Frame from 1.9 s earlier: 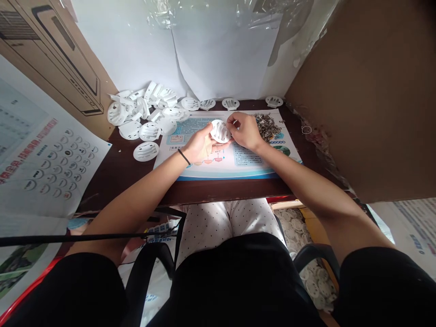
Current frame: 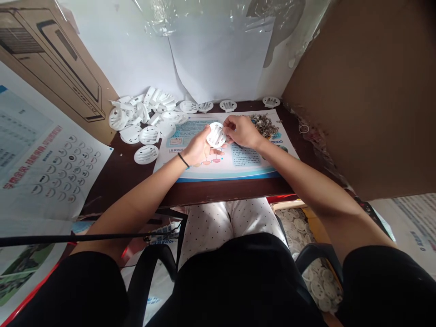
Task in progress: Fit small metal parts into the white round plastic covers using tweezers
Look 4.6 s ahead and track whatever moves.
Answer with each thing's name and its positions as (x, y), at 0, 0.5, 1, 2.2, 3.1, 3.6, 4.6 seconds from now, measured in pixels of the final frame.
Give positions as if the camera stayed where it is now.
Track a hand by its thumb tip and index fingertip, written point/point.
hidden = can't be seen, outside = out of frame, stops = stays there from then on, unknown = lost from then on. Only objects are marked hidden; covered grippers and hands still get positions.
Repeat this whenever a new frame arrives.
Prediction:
white round plastic cover: (216, 135) (212, 129) (208, 130) (203, 128) (209, 140) stops
left hand: (211, 123)/(225, 133) (208, 132)/(216, 121) (216, 125)/(212, 126) (207, 131)/(203, 124) (213, 145)/(209, 138) (214, 143)/(212, 138) (215, 141)/(209, 138)
right hand: (225, 128)/(225, 131) (224, 127)/(217, 131) (213, 124)/(219, 128) (227, 141)/(231, 143) (220, 125)/(223, 129) (223, 114)/(224, 120) (213, 135)/(218, 139)

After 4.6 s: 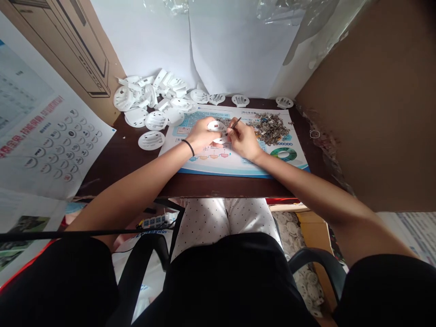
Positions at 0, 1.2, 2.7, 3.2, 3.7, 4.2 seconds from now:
white round plastic cover: (218, 132) (216, 129) (215, 126) (213, 127) (215, 127) (217, 120)
metal tweezers: (233, 127) (235, 121) (238, 120) (232, 123) (232, 125) (244, 113)
left hand: (224, 135)/(219, 130) (220, 132)/(220, 125) (217, 129)/(215, 121) (217, 130)/(216, 122) (218, 130)/(216, 122) (226, 122)/(217, 116)
right hand: (224, 127)/(228, 133) (244, 108)/(234, 123) (239, 116)/(234, 128) (235, 119)/(231, 131) (233, 120)/(229, 131) (251, 104)/(241, 108)

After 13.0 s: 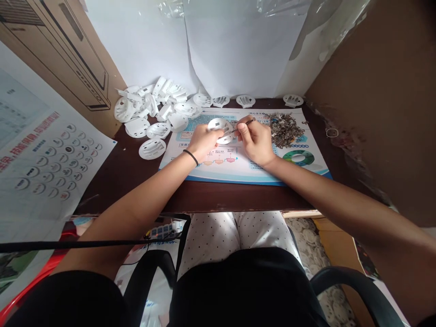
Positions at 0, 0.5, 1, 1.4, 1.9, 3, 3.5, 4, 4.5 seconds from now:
white round plastic cover: (221, 131) (221, 131) (224, 126) (223, 123) (226, 125) (231, 125) (227, 133) (225, 135) (223, 136)
metal tweezers: (240, 127) (238, 128) hidden hidden hidden hidden hidden (249, 123) (244, 128)
left hand: (223, 133)/(216, 137) (224, 133)/(217, 136) (226, 126)/(232, 120) (228, 124)/(231, 118) (236, 123)/(230, 131) (215, 106)/(237, 134) (218, 103)/(239, 133) (224, 110)/(234, 134) (221, 112)/(232, 129)
right hand: (241, 123)/(238, 136) (238, 124)/(234, 135) (246, 105)/(245, 117) (237, 114)/(247, 119) (238, 117)/(243, 120) (238, 121)/(243, 120) (235, 120)/(241, 119) (256, 104)/(243, 120) (243, 117)/(244, 131)

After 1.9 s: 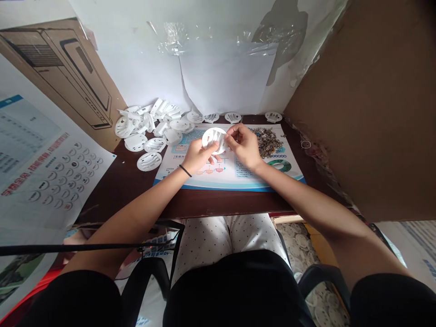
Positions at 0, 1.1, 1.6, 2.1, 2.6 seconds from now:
left hand: (222, 140)/(219, 146) (204, 126)/(225, 148) (207, 124)/(226, 147) (213, 128)/(222, 148) (210, 130)/(220, 144)
right hand: (224, 135)/(228, 137) (225, 137)/(229, 137) (221, 137)/(228, 136) (237, 125)/(229, 136) (227, 136)/(230, 146)

